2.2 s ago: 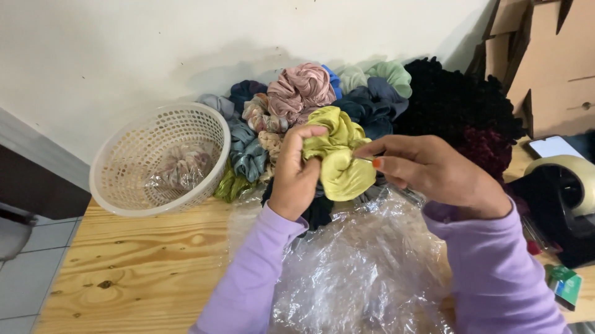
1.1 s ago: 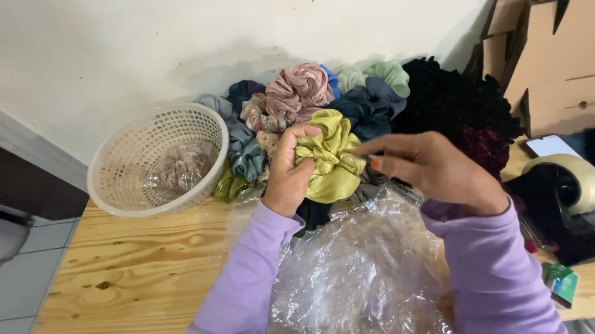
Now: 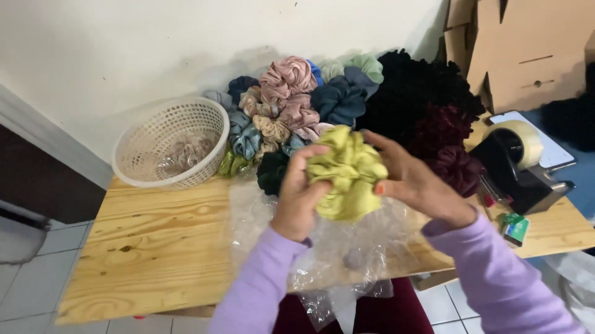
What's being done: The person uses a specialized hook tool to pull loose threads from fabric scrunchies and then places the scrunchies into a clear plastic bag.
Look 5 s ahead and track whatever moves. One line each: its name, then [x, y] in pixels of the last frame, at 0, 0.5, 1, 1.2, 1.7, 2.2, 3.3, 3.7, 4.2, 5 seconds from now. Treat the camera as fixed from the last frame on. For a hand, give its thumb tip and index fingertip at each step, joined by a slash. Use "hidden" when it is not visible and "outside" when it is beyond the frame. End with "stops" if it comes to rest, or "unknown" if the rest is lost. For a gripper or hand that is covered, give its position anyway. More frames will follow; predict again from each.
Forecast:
yellow-green satin scrunchie: [346, 173] [423, 157] [423, 116] [370, 111] [348, 121] [345, 113] [343, 109] [349, 89] [335, 114] [306, 88]
small clear plastic bag: hidden [346, 204] [334, 121] [316, 107] [306, 127] [303, 127] [286, 125] [294, 110] [295, 145] [312, 145]
left hand: [334, 185]/[327, 145] [353, 209]/[360, 203] [292, 120]/[281, 130] [282, 112]/[274, 123] [272, 110]/[270, 116] [290, 109]/[277, 88] [282, 99]/[283, 62] [275, 98]/[267, 55] [289, 114]/[284, 113] [298, 120]/[302, 122]
right hand: [368, 192]/[363, 130] [420, 164]/[416, 151] [427, 129]/[417, 97] [372, 118]/[368, 108] [349, 124]/[344, 112] [342, 116]/[339, 102] [348, 116]/[336, 97] [359, 90]/[340, 82] [336, 114]/[323, 104] [296, 110]/[307, 92]

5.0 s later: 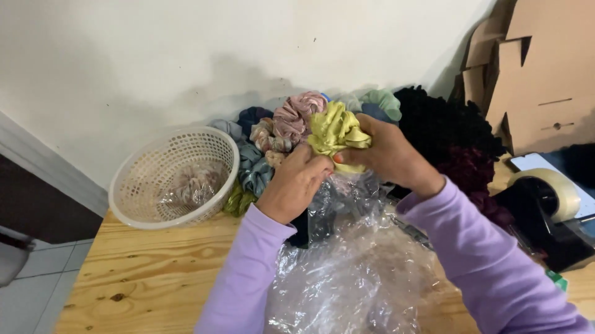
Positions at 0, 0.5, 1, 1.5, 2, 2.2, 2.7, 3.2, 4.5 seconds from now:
yellow-green satin scrunchie: [338, 135] [352, 191] [342, 203] [334, 213] [323, 235] [327, 223] [330, 209] [336, 192] [328, 174]
small clear plastic bag: [342, 199] [341, 207] [336, 209] [335, 208] [335, 219] [337, 207] [336, 190] [339, 174] [326, 150]
left hand: [327, 170]/[331, 171] [335, 175]/[333, 174] [329, 171]/[329, 171] [339, 172]/[338, 172] [347, 178]/[347, 178] [328, 165]/[323, 164] [310, 154]/[303, 147] [321, 166]/[324, 164] [307, 166]/[313, 149]
right hand: [326, 160]/[338, 139] [351, 200]/[344, 192] [347, 190]/[330, 172] [336, 197]/[329, 192] [333, 212]/[344, 212] [361, 150]/[340, 155] [343, 186]/[344, 176] [349, 161]/[355, 155] [359, 155]/[358, 146]

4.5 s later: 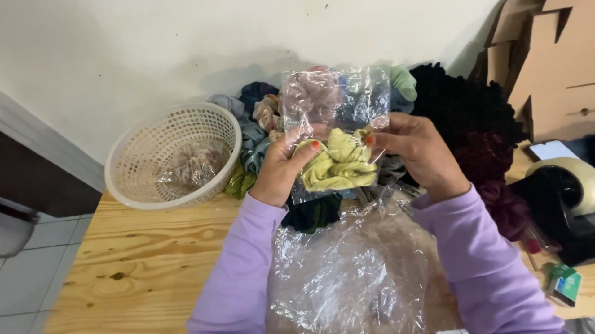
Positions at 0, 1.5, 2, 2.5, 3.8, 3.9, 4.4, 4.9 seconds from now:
yellow-green satin scrunchie: [338, 161] [287, 192] [159, 117] [178, 134] [203, 161] stops
small clear plastic bag: [337, 135] [288, 194] [159, 119] [179, 135] [204, 159] stops
dark green patterned scrunchie: [311, 212] [311, 212] [311, 212] [311, 212] [311, 212] [333, 205] [281, 165] [317, 178]
left hand: [314, 150]/[320, 132] [332, 193]/[324, 161] [146, 127]/[145, 110] [158, 132]/[167, 127] [329, 231]/[331, 188] [329, 229]/[322, 196] [271, 154]/[256, 122] [303, 166]/[312, 167]
right hand: [371, 140]/[369, 130] [345, 175]/[327, 155] [376, 175]/[374, 139] [368, 196]/[360, 166] [440, 229]/[437, 210] [437, 229]/[436, 211] [444, 218]/[442, 214] [417, 208]/[415, 203]

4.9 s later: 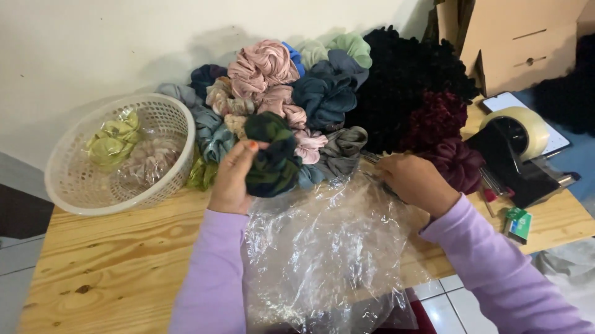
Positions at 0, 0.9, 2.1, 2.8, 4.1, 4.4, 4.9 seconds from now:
dark green patterned scrunchie: [270, 155] [282, 170] [291, 228] [293, 227] [288, 223] [282, 223] [280, 235]
metal stapler with red tips: [372, 159] [372, 159] [372, 159] [370, 161] [408, 116] [390, 202] [307, 218]
stack of clear plastic bags: [321, 252] [316, 251] [305, 245] stops
left hand: [257, 144]/[268, 144] [273, 164]/[283, 167] [313, 256]/[314, 250] [314, 254]/[315, 248] [306, 244]/[308, 242] [281, 233]/[292, 223] [306, 242]/[305, 231]
right hand: [381, 174]/[378, 169] outside/[320, 294] [385, 222]/[379, 189] [381, 162]/[383, 161] [453, 109]/[457, 117] [461, 180]/[464, 203] [324, 213]/[325, 209]

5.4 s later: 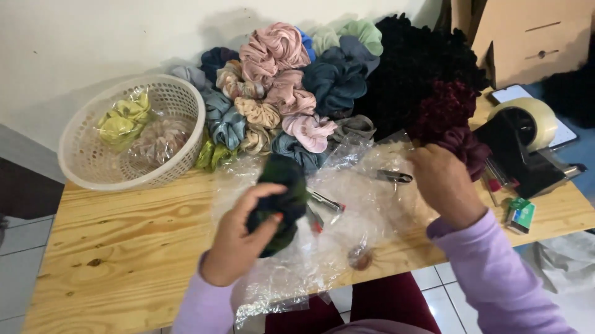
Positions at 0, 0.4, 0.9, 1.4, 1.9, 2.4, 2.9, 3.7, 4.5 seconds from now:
black-handled thread snips: [390, 176] [389, 170] [414, 99] [299, 105] [297, 119] [282, 126] [288, 128] [286, 124] [296, 114]
dark green patterned scrunchie: [279, 204] [254, 175] [281, 132] [283, 137] [285, 135] [285, 132] [282, 131] [289, 133] [291, 131]
left hand: [277, 216]/[282, 192] [249, 187]/[233, 134] [280, 137]/[267, 101] [283, 134]/[277, 135] [274, 133]/[282, 138] [280, 150]/[283, 143] [281, 149]/[262, 115] [292, 148]/[278, 138] [298, 153]/[298, 149]
right hand: [417, 158]/[407, 157] [393, 176]/[389, 165] [433, 118]/[437, 113] [320, 125]/[316, 130] [313, 135]/[298, 123] [306, 131]/[289, 132] [315, 133]/[300, 137] [314, 134]/[294, 131] [323, 119]/[307, 120]

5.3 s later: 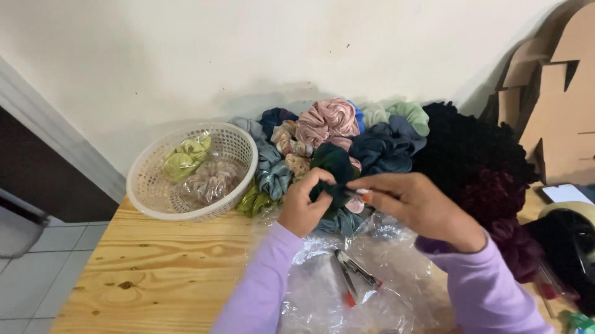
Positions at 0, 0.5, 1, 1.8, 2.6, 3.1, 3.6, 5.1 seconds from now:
black-handled thread snips: [363, 192] [364, 174] [369, 170] [372, 170] [369, 176] [374, 174] [367, 188] [369, 174]
dark green patterned scrunchie: [332, 175] [340, 172] [340, 174] [346, 176] [345, 178] [347, 176] [350, 178] [352, 183]
left hand: [329, 187]/[336, 179] [339, 181]/[329, 179] [344, 181]/[338, 187] [349, 185]/[349, 189] [344, 193]/[348, 184] [347, 186]/[336, 183] [344, 192]/[350, 182] [351, 187]/[351, 192]
right hand: [369, 200]/[350, 187] [371, 176]/[358, 171] [381, 174]/[364, 167] [384, 175]/[367, 168] [375, 184]/[359, 176] [388, 177]/[372, 153] [384, 191]/[363, 176] [379, 177]/[362, 170]

